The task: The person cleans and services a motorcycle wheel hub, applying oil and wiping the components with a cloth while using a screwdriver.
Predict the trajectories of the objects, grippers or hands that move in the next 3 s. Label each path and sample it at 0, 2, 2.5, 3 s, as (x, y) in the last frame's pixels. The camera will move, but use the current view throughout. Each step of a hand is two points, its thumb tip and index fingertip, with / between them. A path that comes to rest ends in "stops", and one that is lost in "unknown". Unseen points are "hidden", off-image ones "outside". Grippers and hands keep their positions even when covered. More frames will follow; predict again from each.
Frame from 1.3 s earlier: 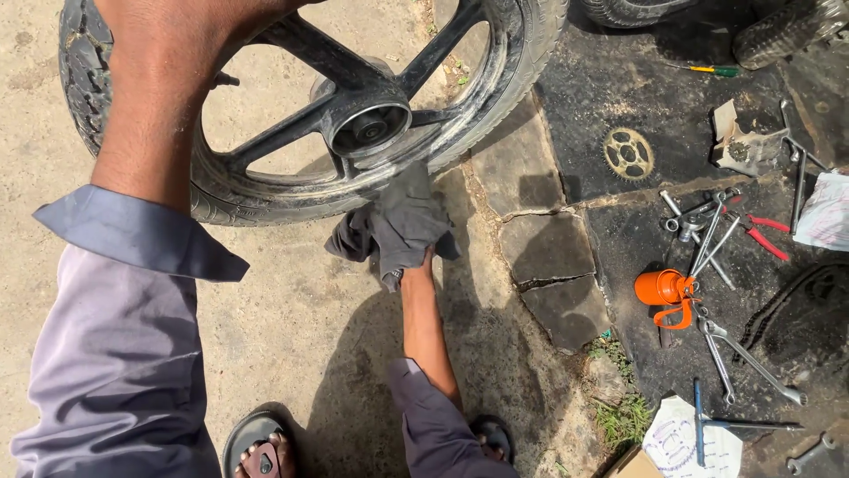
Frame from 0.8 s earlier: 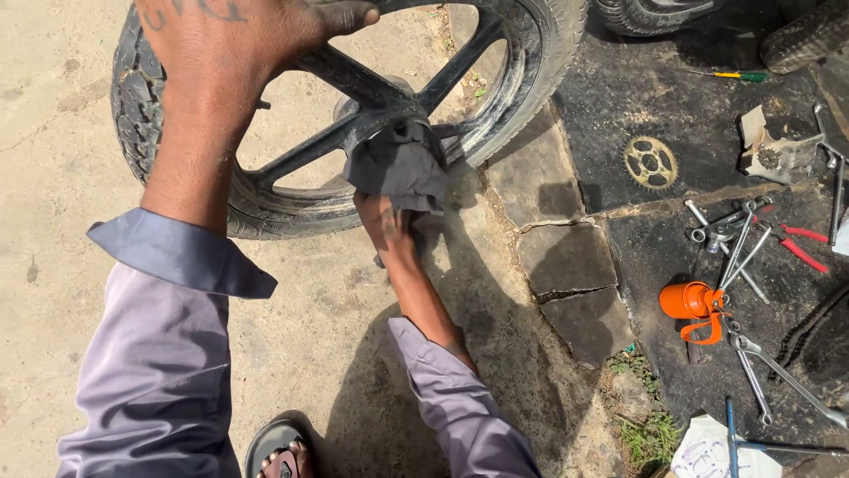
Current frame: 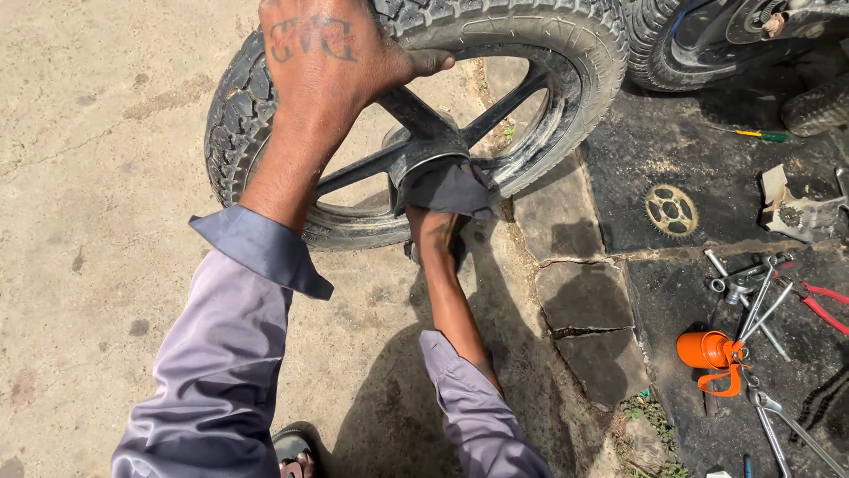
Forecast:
black spoked motorcycle wheel: (418, 117) hidden hidden (397, 127)
dark grey cloth: (447, 194) (416, 212) (420, 213) (410, 220)
right hand: (419, 190)/(429, 169) (435, 146)/(461, 143) (428, 165)/(431, 158) (421, 175)/(448, 161)

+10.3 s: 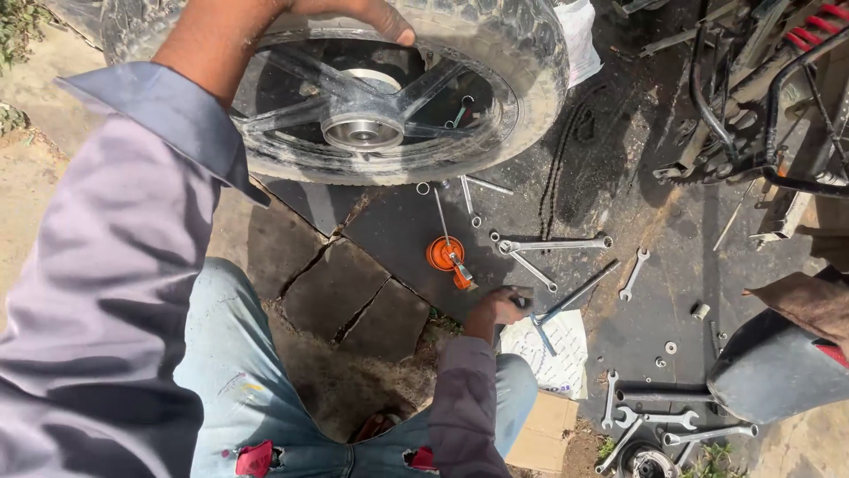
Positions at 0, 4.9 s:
right hand: (501, 266)/(504, 264) (273, 159)/(302, 106)

